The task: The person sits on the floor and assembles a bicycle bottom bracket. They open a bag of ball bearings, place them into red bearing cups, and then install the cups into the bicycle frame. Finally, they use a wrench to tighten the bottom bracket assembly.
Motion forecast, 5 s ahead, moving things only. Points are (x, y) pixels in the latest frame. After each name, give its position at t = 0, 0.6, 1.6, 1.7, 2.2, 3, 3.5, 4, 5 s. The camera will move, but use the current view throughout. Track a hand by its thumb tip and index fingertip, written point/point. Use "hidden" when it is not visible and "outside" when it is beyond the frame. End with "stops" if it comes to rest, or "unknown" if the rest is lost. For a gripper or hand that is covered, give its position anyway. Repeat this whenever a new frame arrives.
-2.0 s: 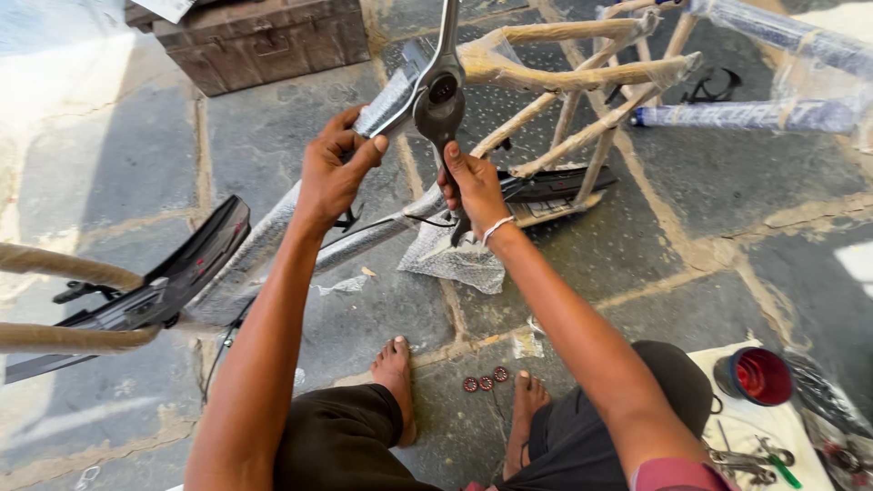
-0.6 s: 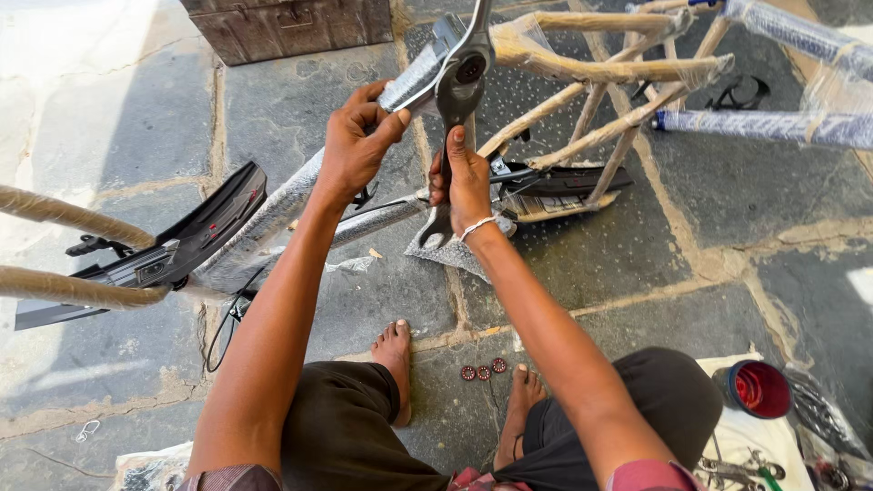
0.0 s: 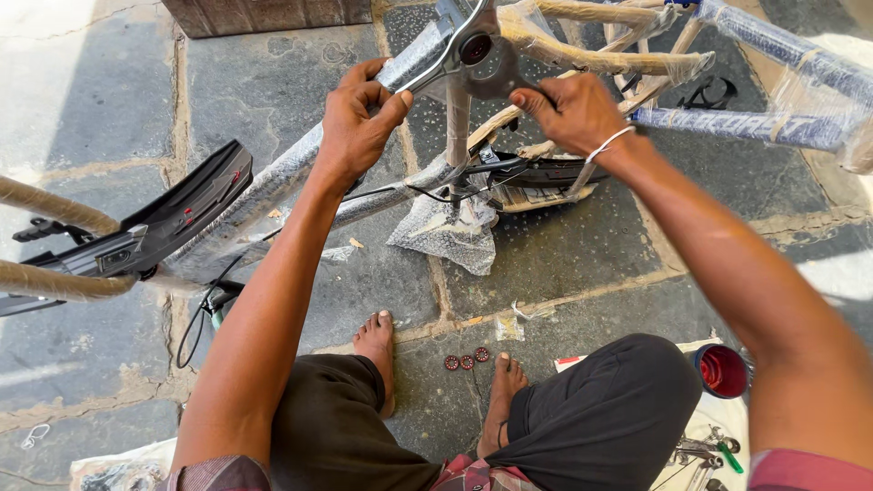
dark double open-ended wrench: (552, 98) (552, 208) outside outside outside (371, 6) (370, 20) (382, 58) (522, 252)
left hand: (408, 99)/(396, 121) (392, 91)/(386, 99) (441, 27)/(412, 13) outside (434, 8)/outside (428, 30)/(385, 24) (418, 38)/(377, 32) (420, 60)/(378, 75) (469, 183)/(441, 164)
right hand: (513, 101)/(543, 124) (549, 180)/(543, 221) (549, 201)/(544, 200) (558, 197)/(561, 192) (540, 239)/(550, 235) (529, 249)/(541, 244) (522, 254)/(534, 245) (525, 255)/(536, 244) (510, 257)/(504, 268)

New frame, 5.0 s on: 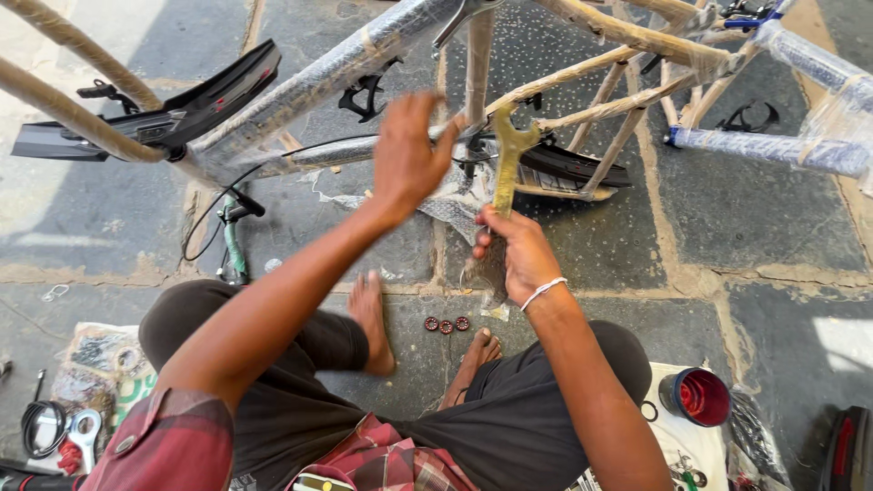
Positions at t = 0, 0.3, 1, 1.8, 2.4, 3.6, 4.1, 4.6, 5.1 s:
dark double open-ended wrench: (502, 207) (532, 208) (542, 214) (494, 247) (503, 249) outside outside outside outside
chrome two-armed bracket spanner: (461, 14) (461, 14) (461, 14) (461, 14) (481, 4) outside outside outside outside
left hand: (461, 124)/(440, 101) (459, 37)/outside (438, 16)/outside (422, 21)/outside (390, 15)/outside outside outside outside outside
right hand: (488, 209)/(481, 220) (527, 206)/(514, 213) (537, 208)/(533, 217) (488, 229)/(485, 237) (501, 233)/(496, 240) (587, 9)/(635, 33) outside outside outside

